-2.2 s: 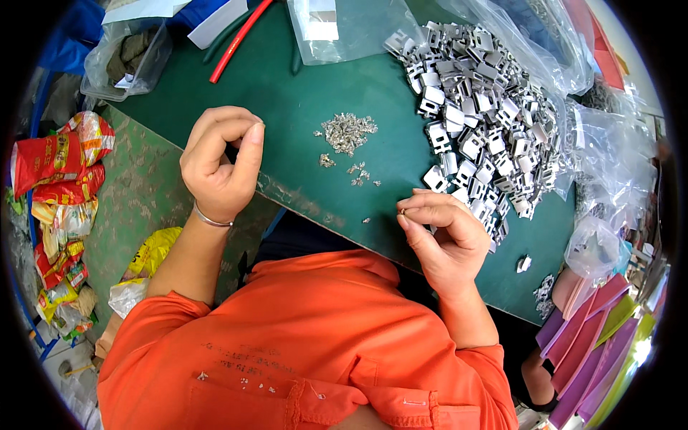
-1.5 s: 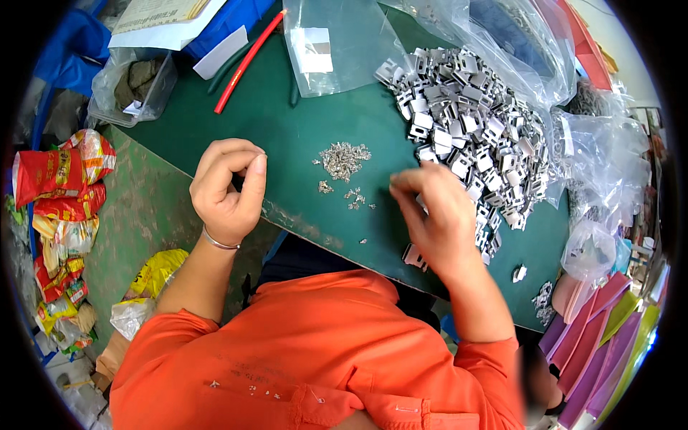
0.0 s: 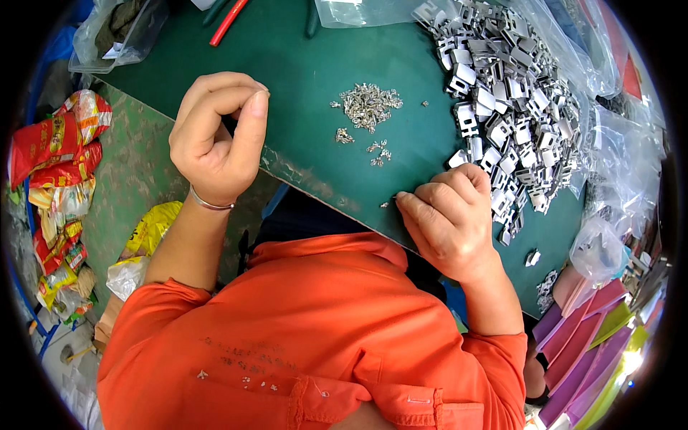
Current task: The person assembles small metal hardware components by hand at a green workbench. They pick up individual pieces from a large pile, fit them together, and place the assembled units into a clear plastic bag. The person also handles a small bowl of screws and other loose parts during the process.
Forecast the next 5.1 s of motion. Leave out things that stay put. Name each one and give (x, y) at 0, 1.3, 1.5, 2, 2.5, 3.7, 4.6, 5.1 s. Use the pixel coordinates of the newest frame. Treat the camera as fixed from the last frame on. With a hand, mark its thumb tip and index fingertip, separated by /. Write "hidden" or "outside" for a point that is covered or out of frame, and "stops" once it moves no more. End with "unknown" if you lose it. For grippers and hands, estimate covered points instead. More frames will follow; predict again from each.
left hand: (259, 92)/(256, 95) (255, 96)/(257, 97) (259, 94)/(257, 96) (257, 94)/(254, 97) (258, 95)/(255, 98) (423, 401)/(427, 380) (246, 62)/(245, 59) (246, 67)/(246, 64)
right hand: (413, 212)/(409, 196) (411, 166)/(414, 157) (439, 152)/(441, 141) (433, 165)/(427, 149) (442, 176)/(446, 167) (450, 174)/(457, 172) (430, 172)/(434, 169) (436, 168)/(438, 164)

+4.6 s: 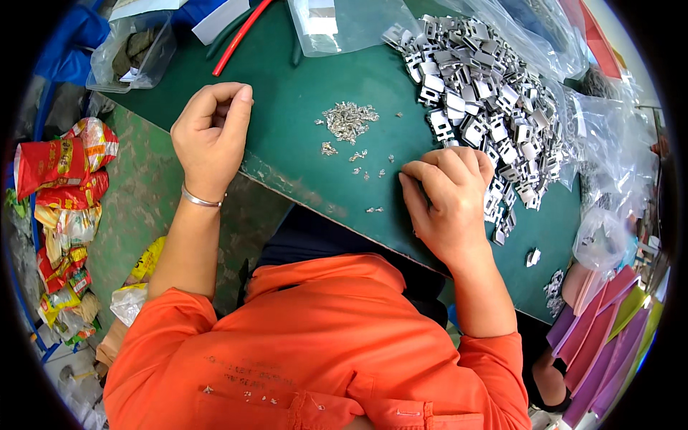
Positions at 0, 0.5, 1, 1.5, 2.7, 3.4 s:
tiny silver metal part: (390, 158) (390, 158) (390, 158) (397, 144) (395, 119) (395, 119)
right hand: (412, 178)/(414, 174) (417, 174)/(417, 168) (406, 171)/(409, 161) (411, 153)/(413, 147) (393, 184)/(395, 175) (401, 183)/(397, 174)

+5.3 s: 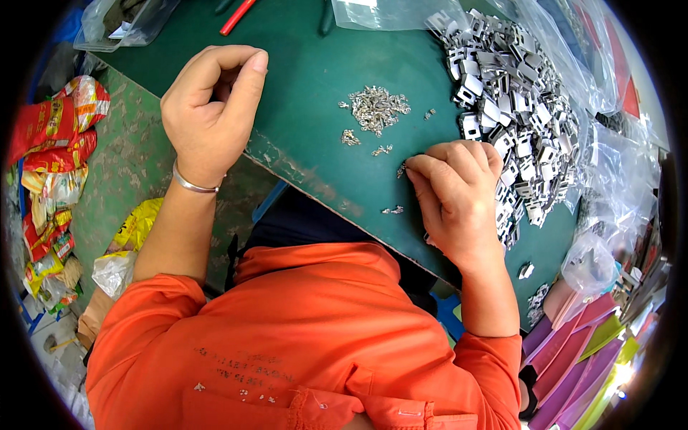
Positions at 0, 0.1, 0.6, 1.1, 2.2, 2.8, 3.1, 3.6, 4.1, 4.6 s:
right hand: (420, 173)/(420, 163) (420, 176)/(421, 167) (422, 185)/(422, 178) (421, 184)/(414, 174) (410, 163)/(404, 153) (412, 169)/(410, 161) (420, 161)/(417, 151) (399, 160)/(397, 150) (389, 159)/(389, 150) (419, 177)/(419, 169)

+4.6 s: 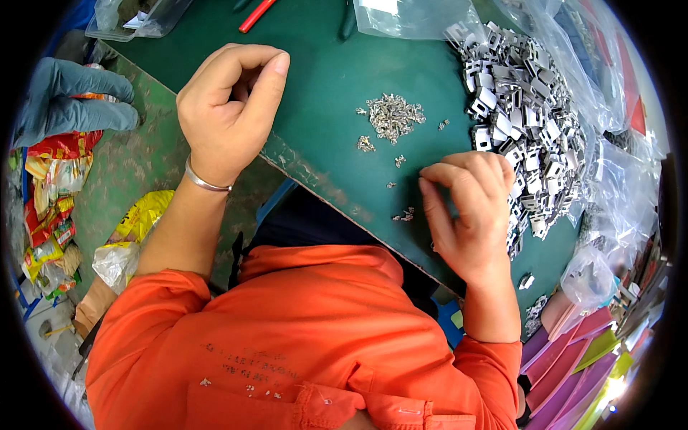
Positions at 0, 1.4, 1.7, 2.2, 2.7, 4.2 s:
right hand: (430, 186)/(431, 178) (409, 224)/(414, 219) (416, 206)/(422, 198) (414, 210)/(416, 201) (439, 171)/(440, 163) (458, 145)/(454, 133)

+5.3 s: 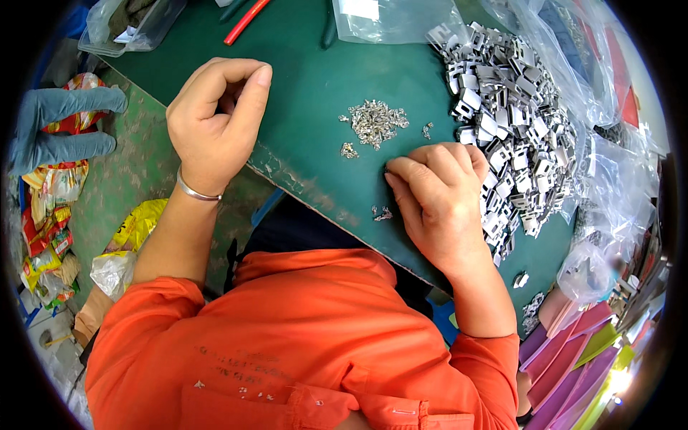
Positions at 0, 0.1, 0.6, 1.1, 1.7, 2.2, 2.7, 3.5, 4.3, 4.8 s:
tiny silver metal part: (386, 171) (386, 174) (438, 127) hidden hidden hidden hidden hidden hidden hidden
right hand: (401, 180)/(400, 168) (400, 183)/(399, 172) (449, 135)/(449, 130) (387, 192)/(373, 166) (409, 171)/(407, 165) (445, 178)/(444, 168) (431, 179)/(434, 172) (426, 180)/(428, 173) (400, 189)/(397, 178) (420, 191)/(420, 184)

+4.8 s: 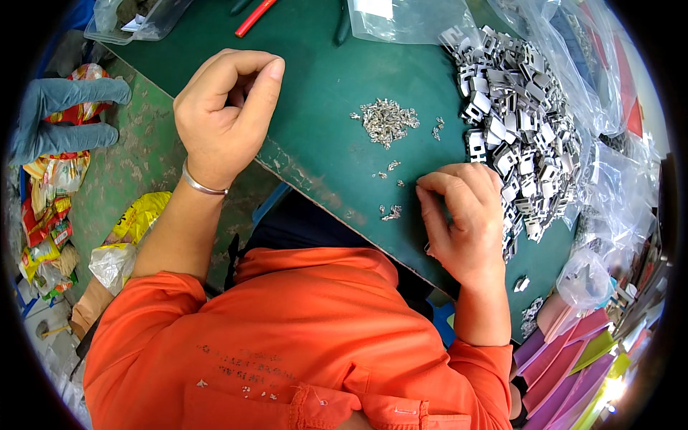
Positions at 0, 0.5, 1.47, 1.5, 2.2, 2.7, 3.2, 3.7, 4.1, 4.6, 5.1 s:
tiny silver metal part: hidden hidden (408, 175) (408, 175) (408, 175) (408, 175) (405, 175) (397, 201) hidden hidden hidden
right hand: (427, 191)/(428, 185) (431, 173)/(436, 165) (446, 183)/(447, 173) (444, 185)/(444, 175) (435, 183)/(438, 175) (431, 188)/(437, 180) (413, 183)/(419, 177) (409, 208)/(412, 199) (415, 178)/(414, 168) (442, 155)/(443, 146) (406, 185)/(408, 175)

